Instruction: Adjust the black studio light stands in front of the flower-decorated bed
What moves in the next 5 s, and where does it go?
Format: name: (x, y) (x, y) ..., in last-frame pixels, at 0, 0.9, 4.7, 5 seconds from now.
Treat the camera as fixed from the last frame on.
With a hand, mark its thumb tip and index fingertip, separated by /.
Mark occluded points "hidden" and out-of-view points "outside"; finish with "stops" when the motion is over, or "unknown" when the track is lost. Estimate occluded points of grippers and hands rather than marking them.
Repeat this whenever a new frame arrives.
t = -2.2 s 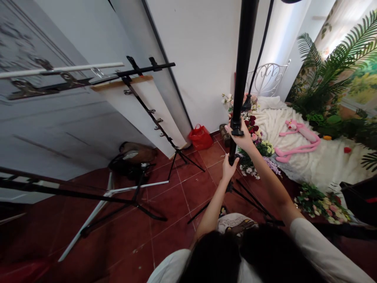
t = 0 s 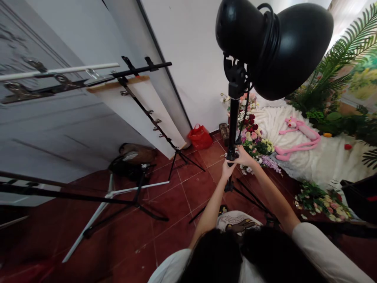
black light stand with dome reflector lamp: (233, 122) (232, 150) stops
black light stand with red-striped LED light: (353, 229) (353, 229) outside outside
left hand: (236, 161)/(234, 159) (240, 180)/(233, 177) (356, 222)/(356, 235) (360, 229)/(354, 234)

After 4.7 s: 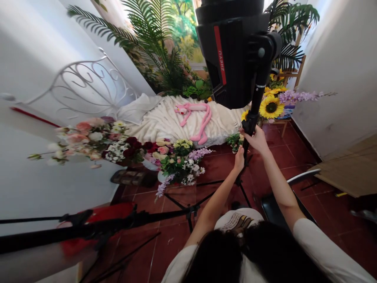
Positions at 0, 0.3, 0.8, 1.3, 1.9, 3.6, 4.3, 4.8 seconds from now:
black light stand with dome reflector lamp: (97, 226) (97, 226) (97, 226) (97, 226) (97, 226) (34, 215) (4, 233) (23, 211)
black light stand with red-striped LED light: (253, 114) (252, 119) (253, 122) (253, 126) outside stops
left hand: (241, 148)/(248, 152) (244, 149)/(247, 152) (244, 149)/(247, 153) (243, 152)/(244, 152) (161, 207)/(168, 205) (133, 221)/(126, 220) (134, 222)/(123, 221) (126, 224)/(122, 219)
right hand: (241, 133)/(243, 128) (246, 163)/(252, 162) (246, 165)/(249, 168) (250, 165)/(245, 173) (183, 186)/(188, 189) (128, 207)/(144, 206) (32, 256)/(67, 243) (92, 232)/(74, 229)

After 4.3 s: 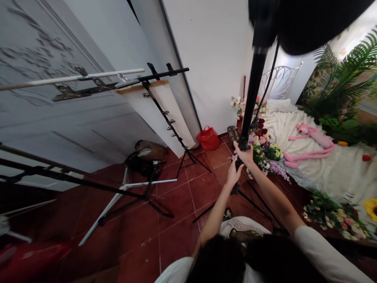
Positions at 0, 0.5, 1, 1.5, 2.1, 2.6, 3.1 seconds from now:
black light stand with dome reflector lamp: (246, 127) (247, 123) (246, 124) (245, 124) (247, 166) stops
black light stand with red-striped LED light: (356, 250) (356, 250) (356, 250) (356, 250) (356, 250) outside hidden
left hand: (242, 165)/(239, 158) (241, 162)/(239, 157) (241, 162)/(239, 157) (241, 163)/(239, 157) (261, 184)/(261, 184) (351, 226)/(352, 236) (367, 234)/(365, 254)
right hand: (234, 140)/(236, 146) (247, 153)/(243, 144) (247, 157)/(244, 155) (241, 153)/(243, 154) (281, 192)/(276, 193) (346, 256)/(349, 258) (356, 267)/(367, 273)

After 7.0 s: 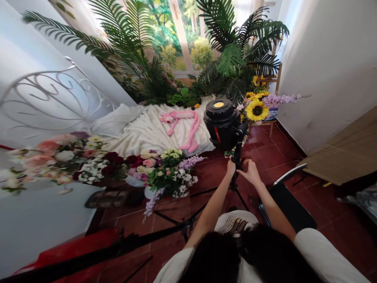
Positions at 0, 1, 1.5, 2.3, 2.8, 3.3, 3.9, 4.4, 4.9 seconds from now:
black light stand with dome reflector lamp: (121, 247) (121, 247) (121, 247) (13, 244) (7, 252) outside outside outside outside
left hand: (236, 157)/(238, 159) (157, 222)/(168, 220) (125, 254)/(129, 254) (113, 257)/(103, 256) (136, 247)/(108, 262) (128, 245)/(108, 248) (120, 246)/(106, 249) (125, 247)/(104, 252) (122, 246)/(110, 248)
right hand: (238, 169)/(243, 164) (199, 184)/(201, 190) (114, 221)/(134, 228) (108, 232)/(120, 230) (106, 223)/(98, 227) outside/(75, 260) outside (80, 282)/(74, 271) (112, 236)/(112, 230)

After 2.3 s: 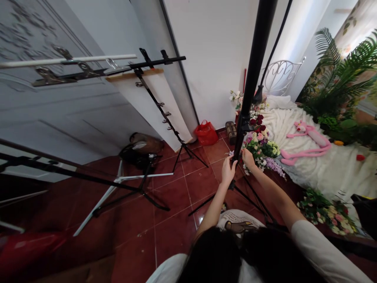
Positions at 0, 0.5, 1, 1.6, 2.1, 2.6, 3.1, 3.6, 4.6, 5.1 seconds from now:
black light stand with dome reflector lamp: (243, 124) (242, 125) (243, 124) (243, 125) (243, 124) (242, 124) (243, 124) (245, 155) stops
black light stand with red-striped LED light: (361, 242) (361, 242) (361, 242) (361, 242) (361, 242) (361, 242) (361, 242) (361, 242) (364, 241) (372, 245)
left hand: (236, 161)/(234, 156) (239, 170)/(230, 159) (238, 164)/(235, 155) (240, 161)/(236, 155) (237, 163)/(234, 154) (239, 162)/(235, 156) (238, 163)/(235, 157) (264, 197)/(264, 194) (345, 250)/(342, 245) (344, 250)/(344, 245)
right hand: (241, 150)/(242, 155) (254, 150)/(249, 147) (229, 155)/(236, 147) (234, 131)/(238, 120) (231, 155)/(233, 150) (241, 153)/(242, 151) (240, 153)/(242, 151) (282, 194)/(278, 192) (347, 260)/(341, 260) (333, 253)/(352, 253)

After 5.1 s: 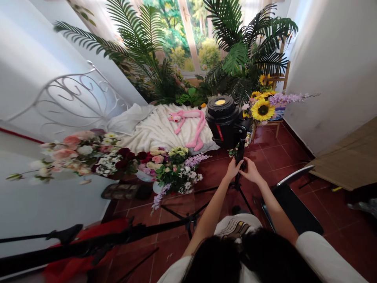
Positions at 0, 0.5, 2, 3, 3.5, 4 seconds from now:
black light stand with dome reflector lamp: (103, 241) (103, 241) (103, 241) (103, 241) (9, 248) (12, 246)
black light stand with red-striped LED light: (240, 148) (241, 145) (243, 127) (233, 164) stops
left hand: (242, 161)/(241, 158) (241, 163)/(237, 154) (245, 152)/(244, 154) (158, 214)/(166, 209) (127, 248)/(125, 244) (132, 242)/(122, 242)
right hand: (240, 171)/(243, 159) (232, 156)/(233, 155) (242, 167)/(247, 171) (189, 192)/(191, 190) (121, 215)/(131, 221) (116, 227)/(127, 222)

